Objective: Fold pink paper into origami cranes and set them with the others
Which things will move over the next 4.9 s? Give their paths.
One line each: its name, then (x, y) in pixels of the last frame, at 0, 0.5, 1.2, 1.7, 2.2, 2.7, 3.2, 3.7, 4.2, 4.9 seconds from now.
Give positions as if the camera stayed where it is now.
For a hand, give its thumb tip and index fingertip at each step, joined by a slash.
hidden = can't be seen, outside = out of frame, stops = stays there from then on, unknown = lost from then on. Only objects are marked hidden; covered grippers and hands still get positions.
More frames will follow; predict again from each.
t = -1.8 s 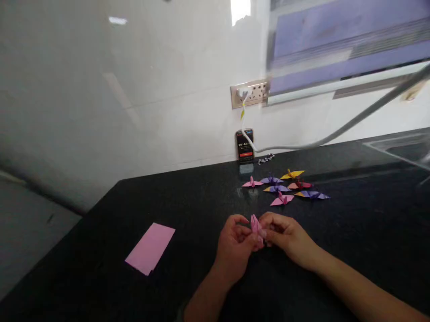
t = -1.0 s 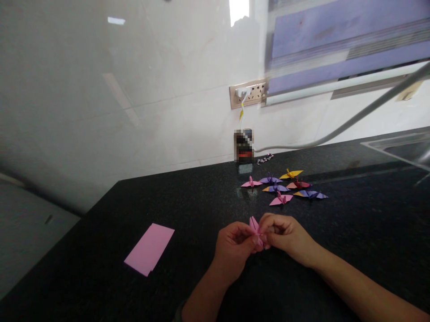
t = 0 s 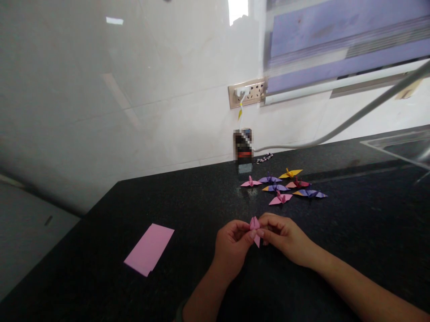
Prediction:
pink origami crane: (255, 231) (255, 231) (255, 229) (255, 233) (256, 234) (255, 238) (253, 241) (253, 245) stops
left hand: (256, 231)/(254, 230) (256, 232)/(257, 236) (254, 228)/(255, 228) (254, 231)/(255, 231) (255, 232)/(255, 229) (260, 236)/(254, 234) (254, 230)/(260, 241) (258, 232)/(262, 246) (257, 231)/(261, 245) (261, 237)/(263, 249)
right hand: (259, 232)/(254, 232) (258, 232)/(254, 237) (258, 229)/(254, 232) (262, 220)/(250, 220) (258, 231)/(254, 222) (262, 223)/(257, 218) (258, 232)/(255, 236) (262, 237)/(260, 239) (267, 241)/(264, 243) (268, 242)/(262, 241)

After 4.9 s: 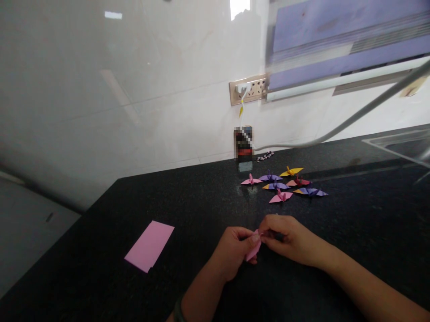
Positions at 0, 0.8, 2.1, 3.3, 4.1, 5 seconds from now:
pink origami crane: (255, 245) (254, 242) (249, 234) (256, 237) (260, 233) (262, 244)
left hand: (261, 235)/(263, 247) (259, 231)/(263, 237) (252, 226)/(255, 232) (261, 228)/(258, 231) (256, 232)/(250, 230) (261, 241)/(262, 257)
right hand: (268, 240)/(262, 239) (265, 234)/(260, 236) (267, 234)/(262, 235) (261, 230)/(261, 238) (258, 229)/(260, 234) (263, 244)/(267, 255)

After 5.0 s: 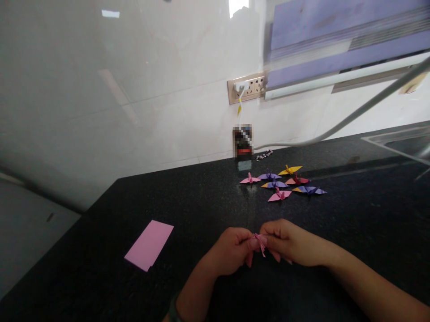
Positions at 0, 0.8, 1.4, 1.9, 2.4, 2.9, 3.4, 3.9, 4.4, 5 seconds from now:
pink origami crane: (260, 242) (257, 234) (258, 239) (265, 249) (265, 247) (265, 245) (263, 247) (258, 247) (259, 244) (259, 239)
left hand: (259, 240)/(260, 255) (250, 233)/(256, 246) (251, 237)/(259, 253) (256, 248)/(265, 268) (256, 246)/(267, 264) (257, 246)/(268, 265) (254, 235)/(269, 261) (249, 237)/(261, 260) (251, 234)/(262, 254) (256, 238)/(261, 243)
right hand: (260, 242)/(265, 253) (260, 229)/(262, 241) (261, 233)/(262, 246) (265, 241)/(267, 255) (264, 238)/(267, 254) (265, 237)/(266, 253) (264, 233)/(266, 247) (261, 236)/(264, 250) (262, 234)/(265, 246) (259, 234)/(264, 244)

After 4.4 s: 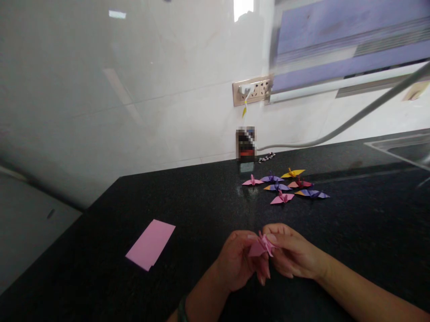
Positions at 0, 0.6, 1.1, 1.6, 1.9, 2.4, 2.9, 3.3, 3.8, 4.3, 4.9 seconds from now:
pink origami crane: (263, 246) (263, 241) (256, 229) (257, 225) (258, 226) (258, 221) (253, 218) (253, 212) (252, 226) (252, 235) (248, 195)
left hand: (255, 236)/(266, 256) (260, 240)/(265, 246) (253, 229)/(259, 236) (248, 224)/(252, 232) (252, 227)/(254, 238) (247, 223)/(247, 230) (238, 215)/(239, 226) (252, 225)/(242, 208) (251, 225)/(257, 224) (250, 228)/(252, 228) (217, 214)/(221, 211)
right hand: (266, 236)/(270, 249) (263, 236)/(269, 247) (263, 226)/(265, 237) (265, 221)/(269, 232) (267, 218)/(268, 230) (270, 212)/(277, 231) (269, 212)/(276, 229) (266, 215)/(263, 227) (264, 222)/(263, 222) (261, 231)/(262, 236) (252, 193)/(256, 198)

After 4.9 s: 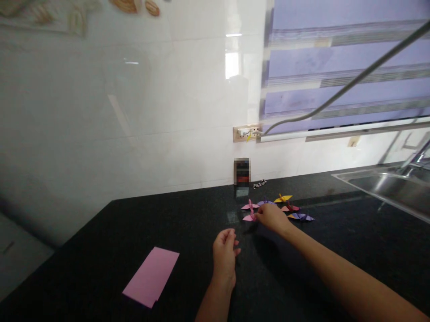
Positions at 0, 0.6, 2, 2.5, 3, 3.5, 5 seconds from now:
pink paper sheet: (152, 276) (152, 276) (162, 274) (152, 270) (273, 295) outside (249, 240)
left hand: (233, 232)/(234, 230) (230, 235)/(232, 233) (162, 278)/(145, 277) (147, 264)/(149, 275) (267, 321)/(271, 308) outside (247, 228)/(246, 230)
right hand: (258, 214)/(261, 219) (253, 211)/(255, 208) unknown

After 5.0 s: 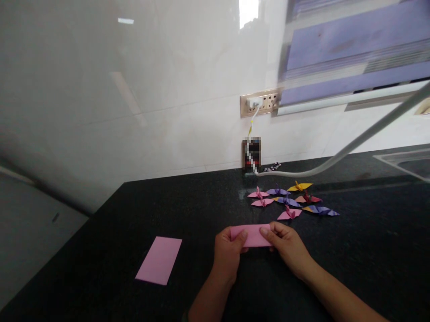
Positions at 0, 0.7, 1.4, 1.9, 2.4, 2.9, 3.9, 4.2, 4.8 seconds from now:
pink paper sheet: (251, 236) (251, 241) (252, 240) (252, 240) (252, 240) (252, 240) (258, 247) (253, 242) (262, 242)
left hand: (246, 231)/(247, 231) (246, 236)/(246, 236) (246, 236)/(246, 236) (246, 235)/(247, 236) (246, 235)/(247, 236) (246, 236)/(247, 237) (252, 241)/(254, 247) (246, 238)/(249, 241) (257, 245)/(253, 239)
right hand: (264, 229)/(267, 241) (263, 233)/(266, 243) (267, 232)/(266, 241) (266, 231)/(267, 242) (267, 231)/(267, 241) (267, 232)/(268, 242) (257, 245)/(254, 242) (259, 243)/(263, 248) (269, 233)/(267, 239)

